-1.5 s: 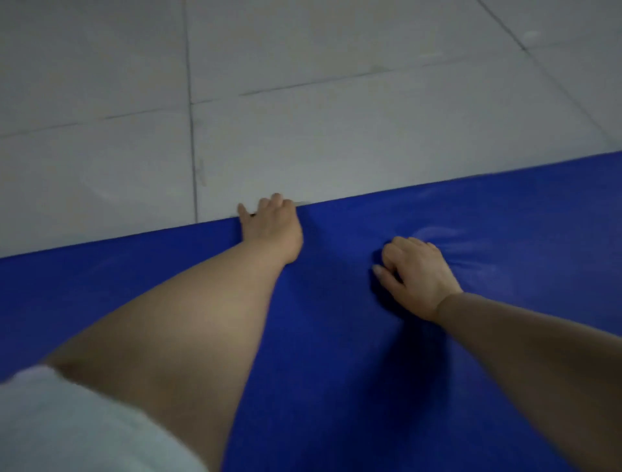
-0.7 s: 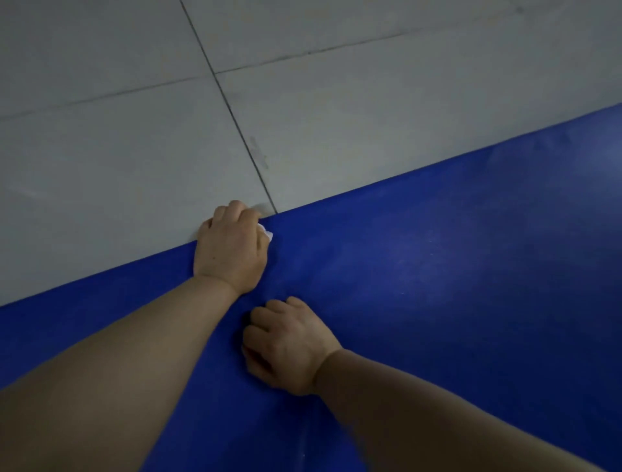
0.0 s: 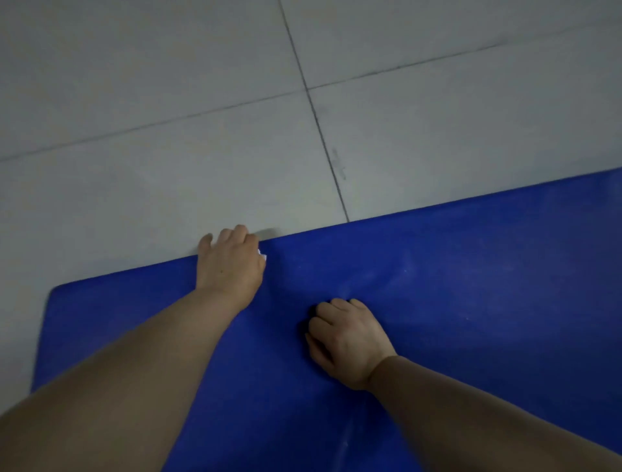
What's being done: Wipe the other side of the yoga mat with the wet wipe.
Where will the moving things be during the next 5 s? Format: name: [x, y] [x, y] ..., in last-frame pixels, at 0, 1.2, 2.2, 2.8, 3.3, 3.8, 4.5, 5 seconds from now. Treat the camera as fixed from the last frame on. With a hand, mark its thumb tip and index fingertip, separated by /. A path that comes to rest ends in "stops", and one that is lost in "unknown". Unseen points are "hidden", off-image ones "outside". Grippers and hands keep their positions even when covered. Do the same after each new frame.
white wet wipe: [262, 257] [115, 291] outside outside outside outside outside outside
left hand: [257, 248]/[250, 246] [97, 290]/[94, 274] outside outside outside outside outside outside
right hand: [307, 329]/[318, 334] [118, 396]/[137, 400] [69, 426]/[98, 434] outside outside outside outside outside

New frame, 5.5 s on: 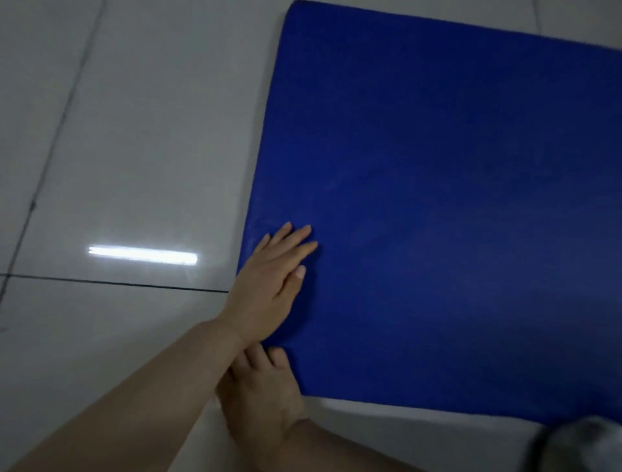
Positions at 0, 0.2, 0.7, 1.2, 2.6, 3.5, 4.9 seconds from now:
white wet wipe: [265, 366] [278, 369] [310, 377] [468, 389] outside outside outside
left hand: [302, 264]/[317, 239] [298, 268]/[316, 244] [301, 273]/[311, 243] [422, 383]/[422, 347] outside outside outside
right hand: [215, 392]/[211, 373] [224, 377]/[216, 365] [333, 418]/[319, 378] [499, 423]/[490, 400] outside outside outside

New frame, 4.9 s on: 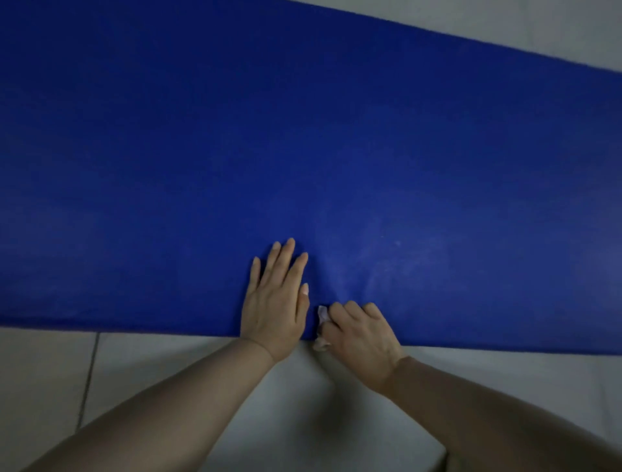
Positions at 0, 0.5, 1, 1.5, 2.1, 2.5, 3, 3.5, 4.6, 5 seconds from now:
white wet wipe: [323, 327] [386, 331] [384, 345] [380, 342] [380, 342] [385, 329] [382, 331] [381, 333] [515, 341] [583, 345]
left hand: [305, 281]/[302, 253] [332, 295]/[315, 254] [330, 296]/[321, 249] [365, 313]/[360, 260] [370, 303]/[360, 262] [364, 302]/[356, 261] [368, 299]/[362, 261] [367, 283]/[349, 249] [548, 268]/[541, 234] [576, 295]/[581, 262]
right hand: [329, 346]/[323, 319] [396, 358]/[386, 331] [392, 331]/[383, 327] [387, 328]/[382, 323] [388, 331]/[380, 315] [389, 335]/[384, 322] [397, 345]/[371, 333] [410, 369]/[377, 341] [538, 364]/[519, 357] [601, 364]/[584, 354]

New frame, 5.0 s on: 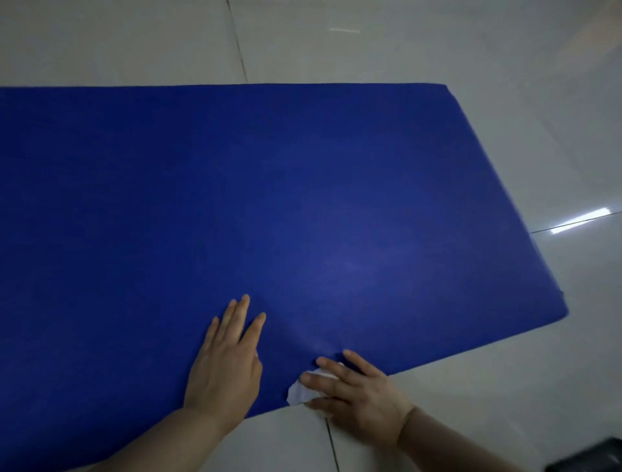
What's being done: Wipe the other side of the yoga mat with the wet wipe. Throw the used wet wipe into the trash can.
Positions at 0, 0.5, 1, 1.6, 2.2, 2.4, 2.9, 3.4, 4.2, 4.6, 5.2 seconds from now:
white wet wipe: [307, 386] [392, 364] [450, 345] [514, 337] [566, 316] [569, 289] [518, 206] [514, 194] [470, 268] [566, 384] outside
left hand: [256, 340]/[259, 298] [301, 325]/[313, 286] [332, 319]/[346, 282] [378, 283]/[368, 260] [410, 254]/[403, 232] [409, 252]/[397, 239] [412, 247]/[399, 237] [409, 243]/[403, 246] [400, 248]/[406, 223] [493, 318]/[516, 298] outside
right hand: [324, 405]/[309, 398] [407, 380]/[390, 379] [460, 362]/[442, 360] [498, 345]/[501, 330] [543, 311]/[564, 309] [564, 293]/[563, 288] [517, 214]/[516, 199] [511, 210]/[515, 187] [498, 274]/[480, 255] [593, 390]/[574, 362] outside

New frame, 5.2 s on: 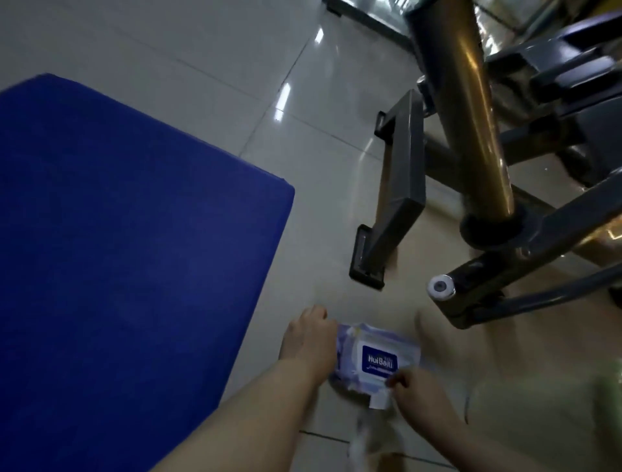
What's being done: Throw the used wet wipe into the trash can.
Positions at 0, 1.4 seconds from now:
white wet wipe: [382, 398] [388, 359]
left hand: [325, 333]/[327, 327] [372, 342]/[384, 333]
right hand: [396, 382]/[381, 383] [405, 355]/[394, 344]

